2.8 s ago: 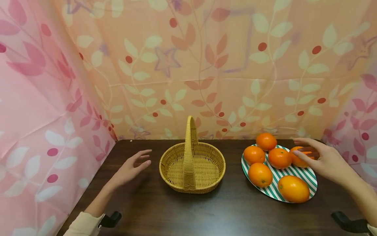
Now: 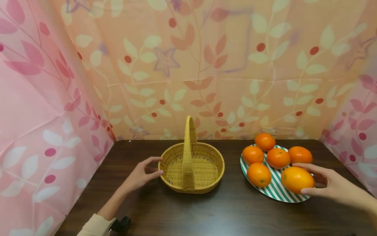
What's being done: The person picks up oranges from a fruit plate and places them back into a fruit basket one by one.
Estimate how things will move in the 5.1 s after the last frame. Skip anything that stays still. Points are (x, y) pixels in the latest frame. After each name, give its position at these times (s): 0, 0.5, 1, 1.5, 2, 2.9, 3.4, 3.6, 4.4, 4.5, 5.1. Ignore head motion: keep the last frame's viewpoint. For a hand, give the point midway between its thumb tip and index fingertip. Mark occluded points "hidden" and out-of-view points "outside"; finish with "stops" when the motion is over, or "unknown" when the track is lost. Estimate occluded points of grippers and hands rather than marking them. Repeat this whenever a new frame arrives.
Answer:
large orange: (297, 180) (293, 172) (287, 162) (274, 153) (261, 149) (236, 150) (225, 154) (221, 155) (215, 159) (215, 159) (179, 173)
right hand: (299, 179) (296, 170) (288, 161) (276, 152) (262, 148) (237, 149) (225, 153) (222, 154) (215, 159) (215, 159) (233, 157)

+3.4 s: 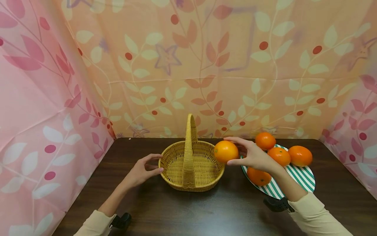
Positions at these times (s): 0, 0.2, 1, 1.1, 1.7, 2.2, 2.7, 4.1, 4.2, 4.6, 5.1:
large orange: (226, 152) (222, 154) (216, 157) (216, 157) (180, 171) stops
right hand: (226, 151) (222, 153) (215, 157) (216, 157) (233, 156) (248, 153) (265, 153) (262, 173) (262, 173) (261, 173) (261, 170)

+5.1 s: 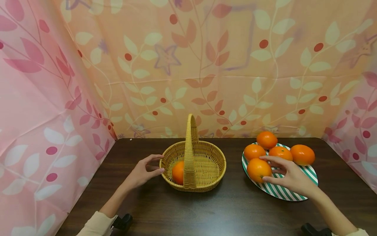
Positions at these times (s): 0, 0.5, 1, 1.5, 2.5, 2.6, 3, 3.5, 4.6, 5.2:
orange: (259, 170) (257, 166) (248, 160) (239, 155) (222, 157) (221, 157) (218, 158) (202, 169) stops
right hand: (263, 169) (260, 164) (252, 159) (245, 153) (226, 156) (225, 156) (221, 157) (221, 158) (247, 159) (264, 158)

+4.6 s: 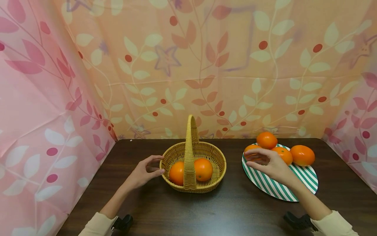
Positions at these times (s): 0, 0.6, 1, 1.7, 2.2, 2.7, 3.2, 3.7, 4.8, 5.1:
orange: (254, 154) (254, 154) (254, 154) (254, 154) (254, 154) (254, 154) (255, 154) (253, 155) (235, 143) (229, 142)
right hand: (247, 160) (264, 158) (270, 158) (270, 157) (258, 153) (253, 152) (252, 153) (251, 153) (234, 142) (228, 141)

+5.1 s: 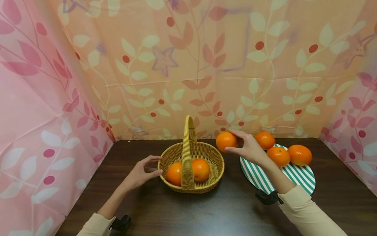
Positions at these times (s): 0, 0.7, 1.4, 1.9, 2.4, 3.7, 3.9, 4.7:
orange: (227, 142) (210, 145) (209, 150) (190, 158) stops
right hand: (226, 141) (211, 144) (209, 149) (219, 147) (233, 150) (275, 152) (281, 152) (280, 154)

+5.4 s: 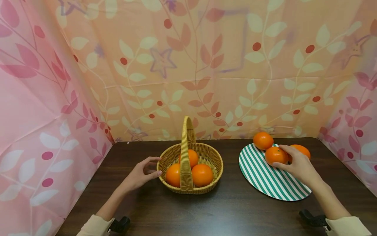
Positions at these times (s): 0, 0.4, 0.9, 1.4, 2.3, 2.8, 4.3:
orange: (277, 157) (277, 157) (277, 158) (275, 157) (269, 151) (255, 148) (214, 148)
right hand: (276, 156) (276, 156) (276, 157) (276, 155) (272, 150) (258, 146) (216, 146)

